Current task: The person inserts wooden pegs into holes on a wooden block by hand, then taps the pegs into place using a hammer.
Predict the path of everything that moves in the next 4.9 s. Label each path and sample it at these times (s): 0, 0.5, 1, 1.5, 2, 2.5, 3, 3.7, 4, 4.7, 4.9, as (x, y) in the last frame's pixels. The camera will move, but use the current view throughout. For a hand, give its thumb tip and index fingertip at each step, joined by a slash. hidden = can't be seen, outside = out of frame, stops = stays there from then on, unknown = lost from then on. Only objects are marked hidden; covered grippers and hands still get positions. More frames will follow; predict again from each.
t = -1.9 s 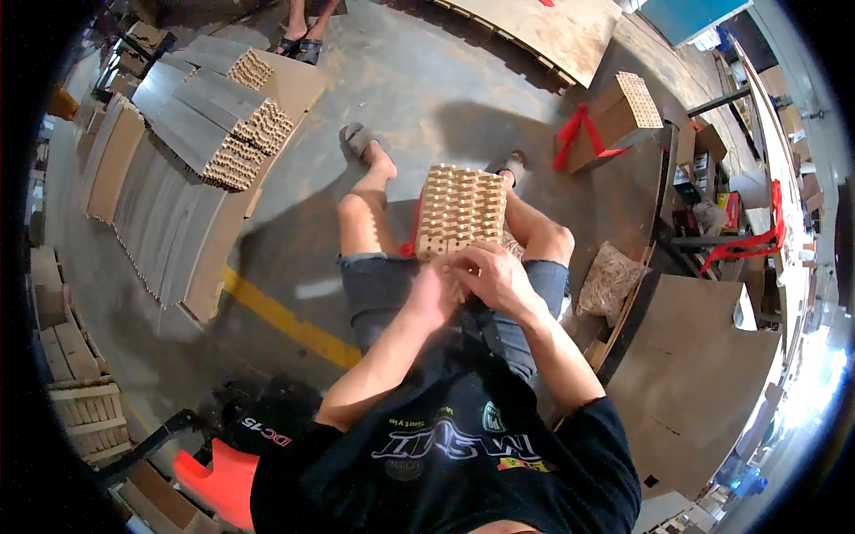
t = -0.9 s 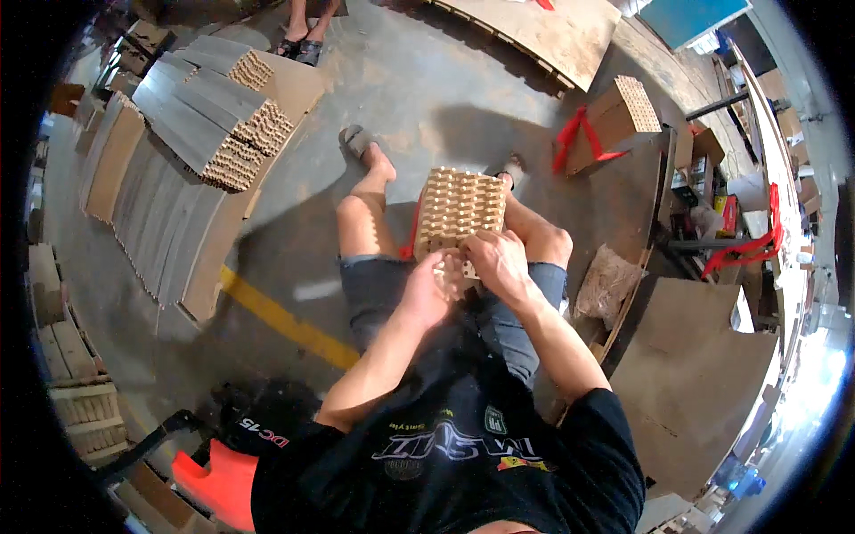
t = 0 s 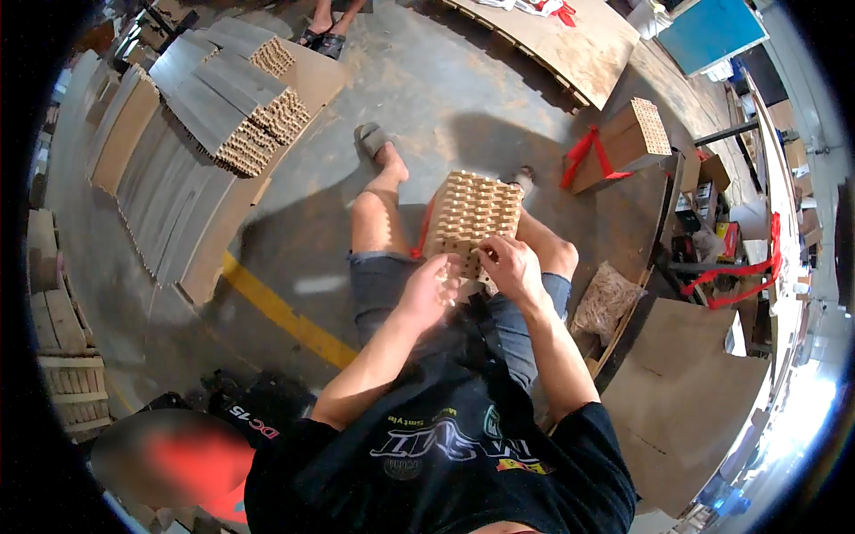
handful of wooden pegs: (448, 282) (459, 277) (454, 281) (442, 282) (437, 279) (433, 276) (428, 273) (440, 281) (433, 280) (441, 279) (444, 278)
left hand: (442, 254)/(453, 256) (445, 254)/(459, 253) (445, 256)/(462, 257) (434, 259)/(448, 256) (442, 255)/(459, 249) (422, 258)/(438, 252) (415, 250)/(435, 244) (433, 253)/(452, 253) (428, 255)/(443, 252) (436, 255)/(451, 254) (439, 253)/(455, 254)
right hand: (483, 251)/(485, 246) (474, 252)/(475, 250) (470, 260)/(471, 255) (464, 247)/(463, 243) (451, 272)/(449, 257) (456, 242)/(459, 235) (447, 246)/(447, 239) (455, 282)/(457, 272) (503, 271)/(503, 269) (507, 273)/(509, 271) (507, 272)/(510, 270)

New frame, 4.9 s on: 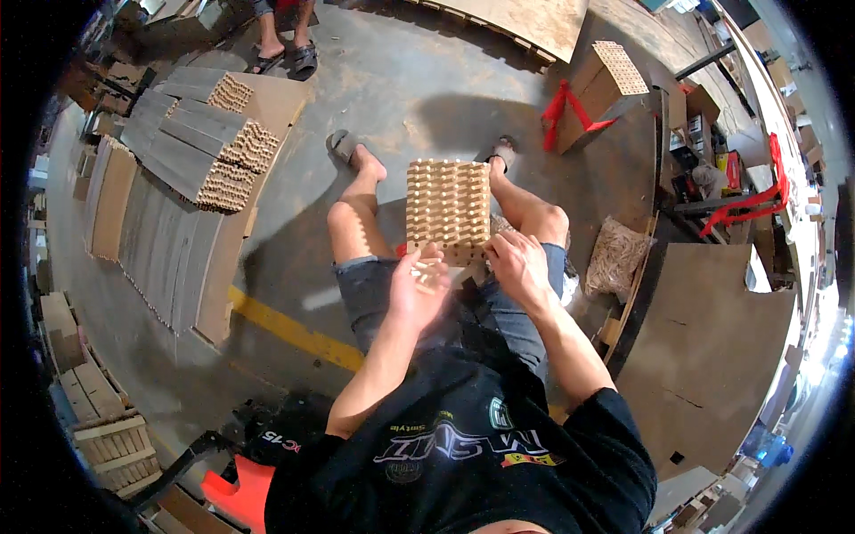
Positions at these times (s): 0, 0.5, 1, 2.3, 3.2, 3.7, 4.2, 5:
handful of wooden pegs: (426, 272) (440, 273) (430, 268) (440, 273) (415, 273) (421, 270) (435, 277) (425, 290)
right hand: (490, 252)/(493, 250) (461, 259)/(466, 247) (471, 254)/(474, 244) (451, 268)/(445, 252) (463, 245)/(466, 237) (453, 261)/(451, 250) (450, 283)/(443, 275) (454, 249)/(454, 244)

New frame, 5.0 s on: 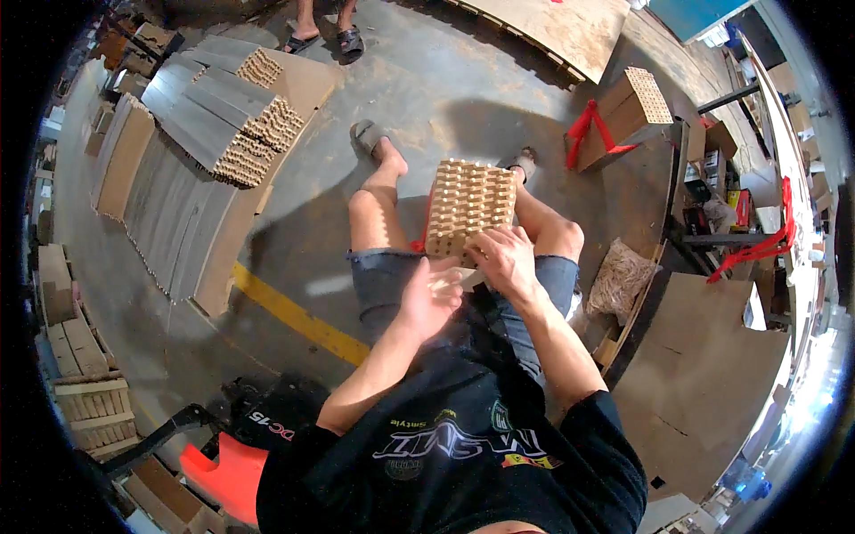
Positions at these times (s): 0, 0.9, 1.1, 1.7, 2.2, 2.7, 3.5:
left hand: (425, 256)/(454, 258) (446, 253)/(457, 252) (446, 258)/(453, 262) (418, 252)/(431, 250) (424, 251)/(440, 248) (423, 258)/(436, 253) (424, 254)/(447, 260)
right hand: (474, 250)/(475, 246) (456, 270)/(456, 261) (457, 272)/(459, 264) (459, 245)/(457, 239) (444, 269)/(445, 255) (455, 243)/(456, 236) (448, 265)/(447, 252)

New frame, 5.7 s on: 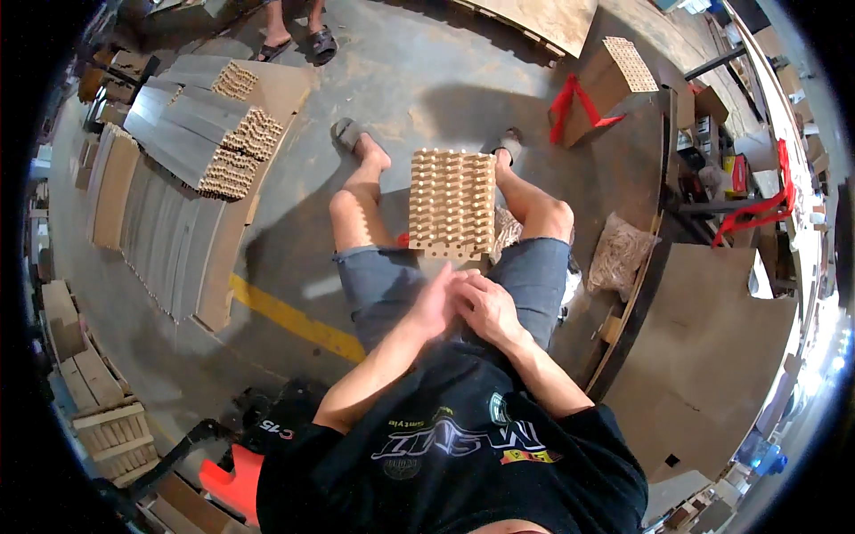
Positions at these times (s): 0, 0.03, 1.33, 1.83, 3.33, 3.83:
left hand: (446, 261)/(475, 270) (445, 261)/(475, 270) (442, 262)/(467, 266) (448, 269)/(472, 273) (428, 252)/(466, 259) (411, 253)/(445, 258)
right hand: (459, 302)/(458, 288) (459, 302)/(457, 288) (465, 290)/(461, 279) (465, 300)/(456, 287) (454, 289)/(442, 280) (459, 250)/(456, 240)

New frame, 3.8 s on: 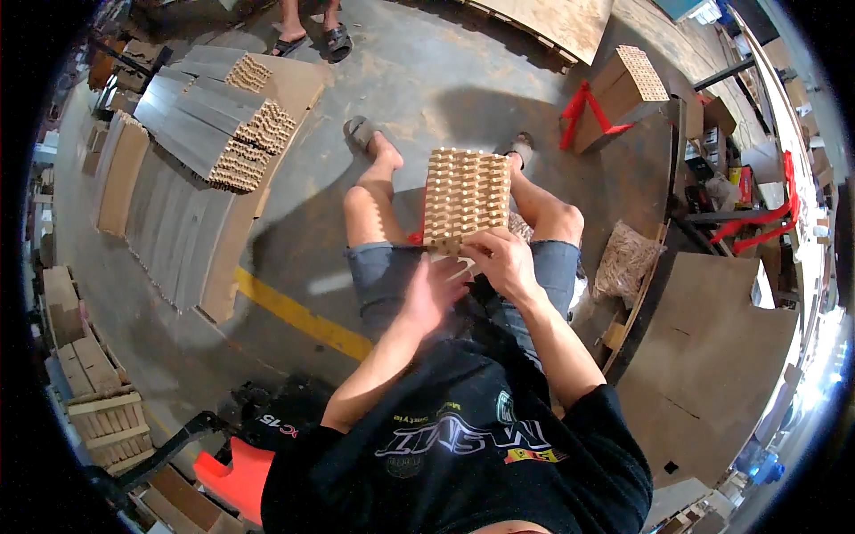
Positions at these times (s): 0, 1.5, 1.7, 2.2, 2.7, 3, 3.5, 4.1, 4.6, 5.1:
handful of wooden pegs: hidden hidden hidden hidden hidden hidden hidden hidden (578, 270) (436, 297)
open clear plastic bag of pegs: (520, 227) (520, 227) (572, 223) (559, 234) (539, 242) (550, 222) (528, 246) (531, 247) (566, 251) (566, 251)
left hand: (422, 251)/(456, 257) (349, 221)/(351, 222) (356, 211)/(342, 207) (372, 241)/(346, 202) (302, 246)/(295, 239) (325, 266)/(302, 235) (452, 136)/(441, 115) (363, 214)/(350, 205) (362, 216)/(365, 212) (422, 265)/(454, 264)
right hand: (471, 249)/(468, 240) (561, 278)/(558, 275) (548, 272)/(548, 270) (566, 296)/(568, 297) (516, 280)/(520, 280) (519, 215)/(535, 212) (501, 156)/(510, 151) (529, 250)/(524, 260) (587, 257)/(577, 256) (437, 283)/(438, 276)

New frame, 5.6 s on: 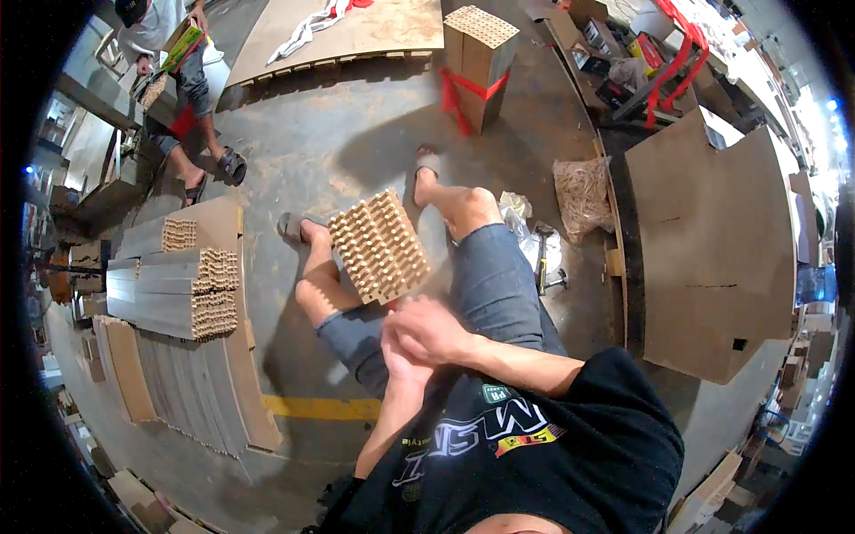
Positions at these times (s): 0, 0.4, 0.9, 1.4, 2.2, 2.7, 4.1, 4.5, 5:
handful of wooden pegs: (406, 342) (408, 344) (407, 315) (409, 326) (402, 323) (401, 324) (388, 328) (419, 335) (420, 331)
left hand: (380, 314)/(402, 303) (386, 308)/(405, 296) (394, 303)/(405, 303) (391, 309)/(403, 310) (375, 305)/(387, 304) (377, 310)/(392, 306) (366, 313)/(381, 308) (396, 311)/(427, 313) (404, 304)/(431, 305)
right hand: (400, 334)/(389, 323) (388, 333)/(372, 320) (412, 294)/(409, 288) (404, 283)/(403, 275) (399, 316)/(406, 304) (401, 319)/(405, 312) (381, 302)/(378, 297) (418, 336)/(412, 325) (435, 276)/(436, 269)

